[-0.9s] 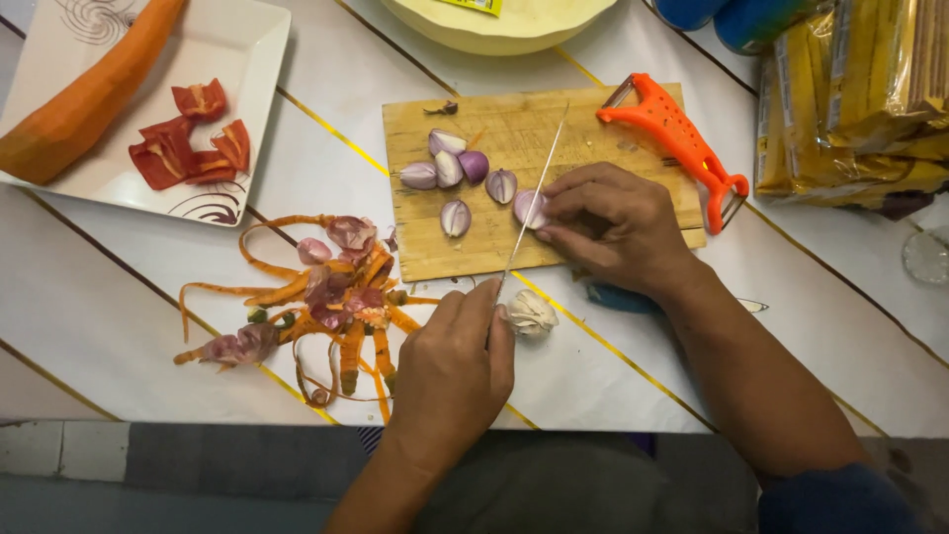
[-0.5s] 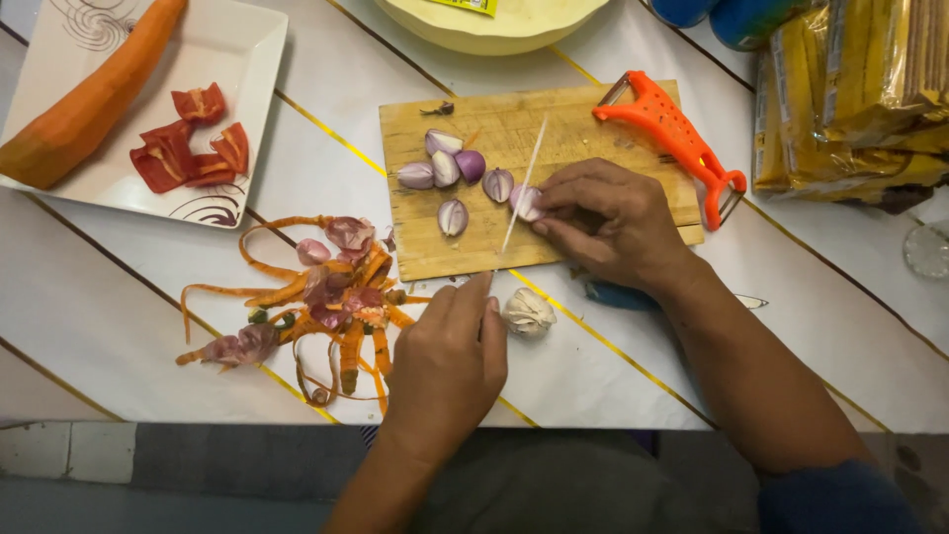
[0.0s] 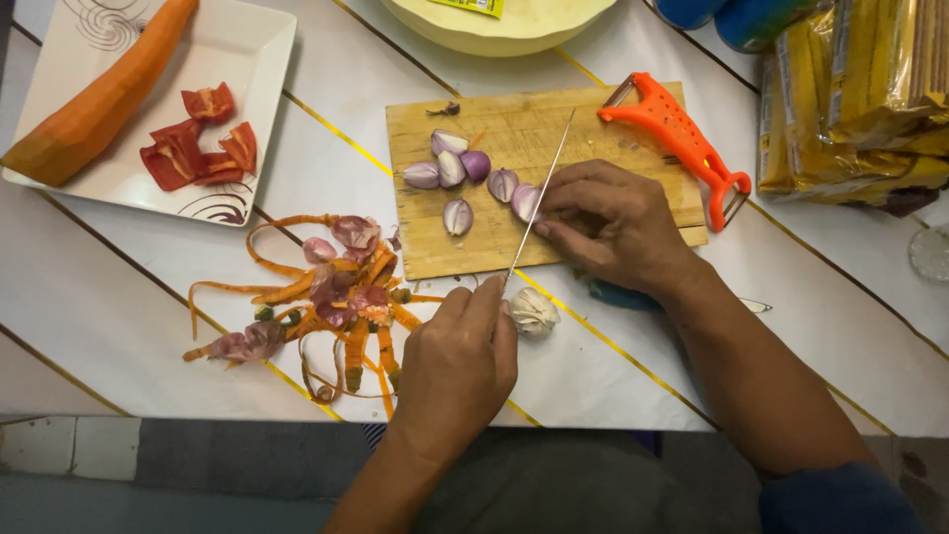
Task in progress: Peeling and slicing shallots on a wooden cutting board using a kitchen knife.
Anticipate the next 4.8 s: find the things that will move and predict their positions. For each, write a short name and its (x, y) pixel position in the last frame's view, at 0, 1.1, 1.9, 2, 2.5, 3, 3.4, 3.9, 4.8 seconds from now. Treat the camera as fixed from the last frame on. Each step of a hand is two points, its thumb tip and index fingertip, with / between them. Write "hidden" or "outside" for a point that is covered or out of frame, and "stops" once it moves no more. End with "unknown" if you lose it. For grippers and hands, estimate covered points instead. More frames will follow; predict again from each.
kitchen knife: (528, 228) (520, 230) (518, 228) (517, 227) (514, 223) (508, 229) (528, 241) (518, 243) (519, 239)
left hand: (499, 312)/(501, 277) (490, 317)/(488, 275) (485, 312)/(484, 276) (484, 315)/(484, 277) (483, 311)/(483, 273) (477, 322)/(483, 284) (498, 329)/(498, 291) (475, 329)/(482, 299) (481, 325)/(490, 311)
right hand: (534, 226)/(538, 211) (531, 221)/(539, 200) (540, 197)/(539, 198) (537, 193)/(536, 197) (532, 199)/(536, 190) (520, 232)/(537, 197) (542, 235)/(551, 211) (527, 234)/(539, 210) (530, 225)/(539, 206)

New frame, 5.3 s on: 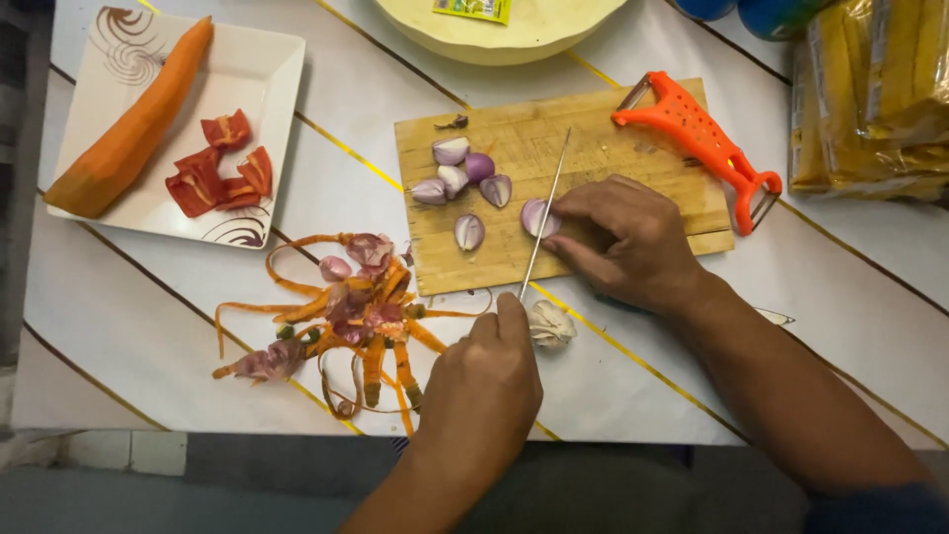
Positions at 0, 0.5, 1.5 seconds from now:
kitchen knife: (537, 246) (526, 257) (368, 346)
peeled purple shallot half: (540, 218) (528, 222) (499, 228)
left hand: (498, 349)/(504, 301) (504, 336)/(503, 334) (373, 384)/(393, 378)
right hand: (541, 235)/(553, 210) (548, 223)/(553, 204) (515, 261)/(511, 200)

